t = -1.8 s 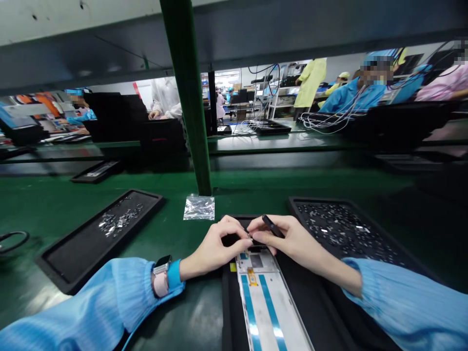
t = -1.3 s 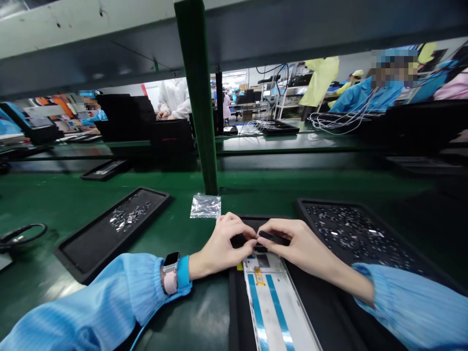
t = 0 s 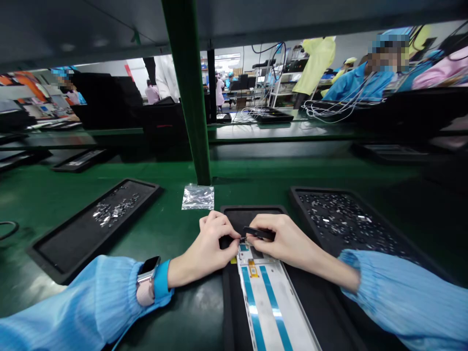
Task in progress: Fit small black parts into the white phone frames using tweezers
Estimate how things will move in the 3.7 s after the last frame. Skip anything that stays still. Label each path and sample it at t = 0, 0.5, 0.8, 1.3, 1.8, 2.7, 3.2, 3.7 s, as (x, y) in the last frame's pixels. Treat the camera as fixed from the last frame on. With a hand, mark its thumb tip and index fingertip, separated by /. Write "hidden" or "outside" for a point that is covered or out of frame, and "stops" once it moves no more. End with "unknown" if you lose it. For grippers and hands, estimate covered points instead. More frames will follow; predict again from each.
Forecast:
black tweezers: (259, 234) (255, 235) (251, 237) (252, 242) (255, 224) (255, 218) (275, 214) (264, 214)
right hand: (251, 237)/(252, 242) (253, 240)/(255, 241) (255, 242)/(254, 240) (253, 244)/(251, 243) (255, 237)/(250, 241) (253, 238)/(250, 240) (254, 212)/(255, 221) (248, 224)/(251, 227)

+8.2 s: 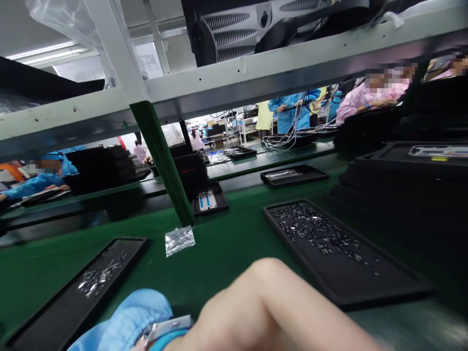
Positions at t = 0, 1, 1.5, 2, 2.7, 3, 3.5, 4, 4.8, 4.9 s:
black tweezers: hidden hidden hidden (347, 260) (309, 238) (310, 238) (310, 247) (264, 235) (249, 247) (247, 245)
black tray with white phone frame: (292, 175) (276, 180) (271, 222) (258, 331) (273, 332) (276, 332) (281, 342) (275, 335) stops
small black part: hidden hidden hidden hidden hidden hidden hidden (250, 242) (235, 249) (234, 247)

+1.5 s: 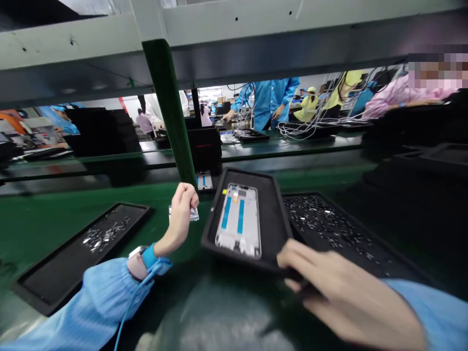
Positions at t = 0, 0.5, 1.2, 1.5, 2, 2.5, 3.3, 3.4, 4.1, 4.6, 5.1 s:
black tweezers: hidden (363, 255) (318, 228) (317, 228) (314, 236) (273, 220) (256, 229) (253, 226) (252, 225) (250, 228) (248, 244)
black tray with white phone frame: (277, 209) (254, 302) (271, 309) (277, 310) (282, 319) (274, 309) stops
small black part: hidden hidden hidden hidden hidden (257, 224) (241, 229) (239, 226) (239, 225) (238, 226) (233, 251)
left hand: (194, 189)/(192, 201) (224, 221)/(223, 212) (226, 224)/(229, 220) (223, 217)/(231, 220) (223, 215)/(232, 221) (235, 226)/(240, 223) (240, 232)/(240, 235) (239, 231)/(238, 235) (236, 227)/(237, 229) (236, 228)/(237, 232) (226, 254)/(231, 251)

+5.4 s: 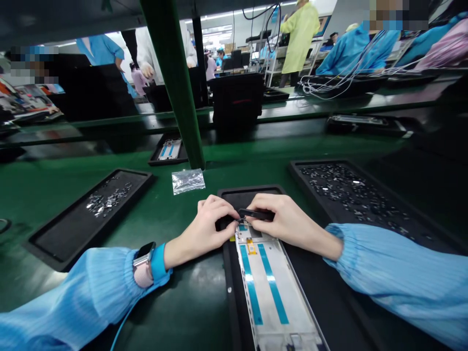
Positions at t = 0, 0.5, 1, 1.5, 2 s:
black tweezers: (256, 214) (248, 221) (254, 199) (255, 198) (264, 194)
right hand: (251, 218)/(248, 219) (252, 224)/(249, 222) (251, 216)/(251, 222) (245, 209)/(248, 215) (247, 204)/(247, 204)

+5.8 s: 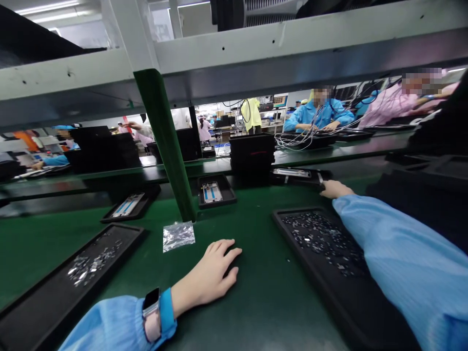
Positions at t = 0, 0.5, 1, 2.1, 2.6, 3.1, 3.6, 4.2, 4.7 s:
black tweezers: hidden hidden hidden (336, 227) (349, 255) (291, 252) (294, 244) (267, 255) (275, 260)
taped black tray with white phone frame: hidden hidden hidden outside outside outside outside (251, 339) (251, 339)
left hand: (235, 271)/(244, 253) (236, 271)/(244, 254) (225, 244)/(228, 239) (206, 287)/(198, 301) (223, 246)/(227, 238) (223, 249)/(230, 246) (222, 250)/(230, 248) (243, 275)/(249, 279) (248, 280)/(248, 275)

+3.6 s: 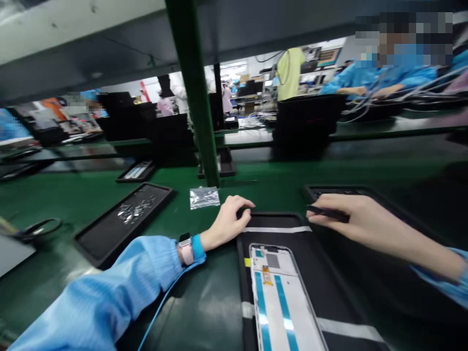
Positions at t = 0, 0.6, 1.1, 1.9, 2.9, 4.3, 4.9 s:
black tweezers: (328, 213) (297, 219) (302, 225) (289, 223) (282, 244) (271, 227) (300, 215)
taped black tray with white phone frame: (300, 297) (307, 305) stops
small black part: hidden (272, 231) (273, 230) (264, 227) (258, 247) hidden hidden
left hand: (246, 211)/(254, 211) (269, 233)/(274, 238) (274, 237)/(271, 235) (260, 227)/(263, 233) (251, 249)/(258, 248) (258, 254)/(258, 257) (260, 254)/(259, 255)
right hand: (303, 215)/(309, 221) (270, 228)/(274, 235) (274, 229)/(273, 228) (269, 226)/(268, 230) (271, 245)/(277, 253) (271, 246)/(270, 249) (277, 207)/(275, 226)

